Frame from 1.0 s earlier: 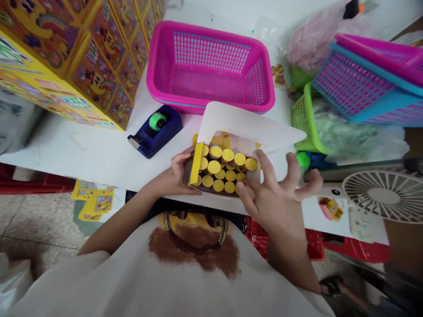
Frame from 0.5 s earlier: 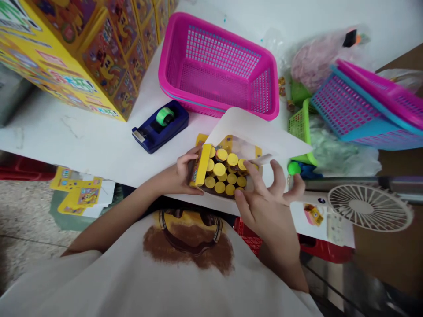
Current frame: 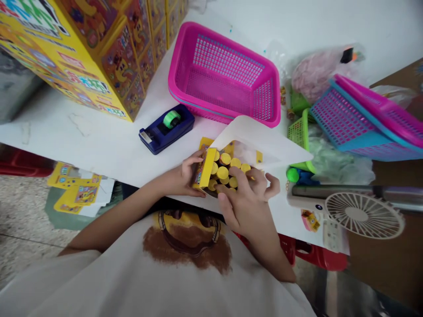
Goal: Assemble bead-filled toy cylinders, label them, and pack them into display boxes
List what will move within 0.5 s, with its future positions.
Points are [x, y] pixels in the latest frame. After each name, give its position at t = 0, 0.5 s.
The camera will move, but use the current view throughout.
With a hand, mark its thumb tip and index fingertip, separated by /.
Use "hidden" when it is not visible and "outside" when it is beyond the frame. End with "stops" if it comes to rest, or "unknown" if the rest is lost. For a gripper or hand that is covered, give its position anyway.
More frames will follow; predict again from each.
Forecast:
right hand: [222, 193]/[219, 193] [232, 215]/[262, 178]

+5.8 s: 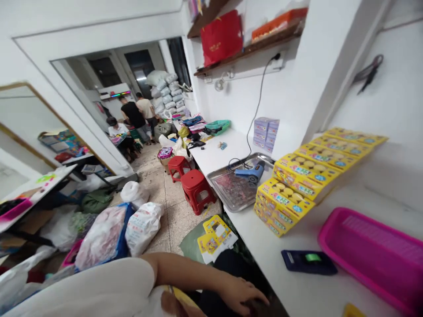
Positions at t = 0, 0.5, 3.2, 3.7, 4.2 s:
left hand: outside/[268, 309] [238, 316]/[257, 313] unknown

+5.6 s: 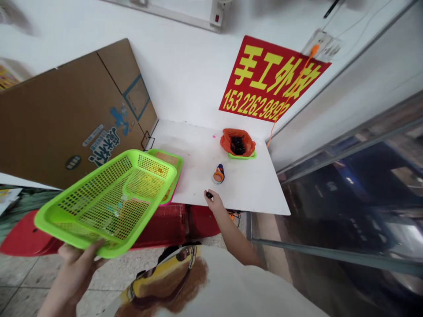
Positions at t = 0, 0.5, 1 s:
green mesh basket: hidden [133, 193] [124, 190]
small black plastic piece: [209, 195] [196, 184] [182, 172]

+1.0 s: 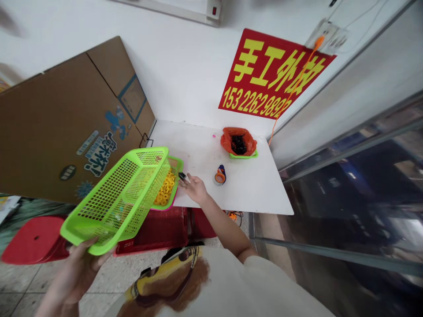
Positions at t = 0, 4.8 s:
green mesh basket: [122, 201] [117, 258]
left hand: [102, 238]/[104, 225] [103, 307]/outside
right hand: [190, 175]/[185, 175] [143, 170]/[146, 165]

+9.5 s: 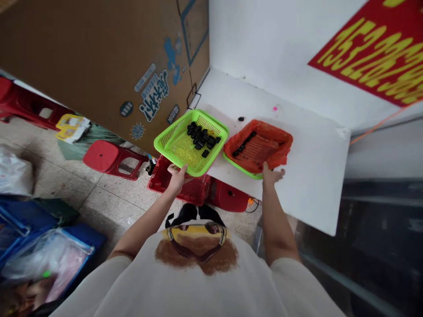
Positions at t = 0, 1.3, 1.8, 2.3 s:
green mesh basket: [192, 143] [200, 147] stops
green basket lined with red bag: [259, 148] [253, 157] stops
handful of black plastic pieces: [242, 146] [241, 155] stops
left hand: [187, 165]/[177, 167] [175, 223]/[165, 228] [177, 233]/[167, 237] [181, 251]/[180, 244]

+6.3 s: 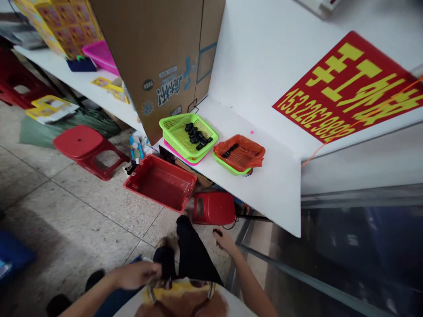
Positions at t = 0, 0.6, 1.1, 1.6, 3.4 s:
handful of black plastic pieces: [229, 151] [228, 151] [225, 156] [228, 143] hidden
right hand: [212, 226]/[212, 230] [226, 143]/[227, 142] [221, 156]/[223, 154] [225, 140]/[226, 137] [240, 170]/[239, 174]

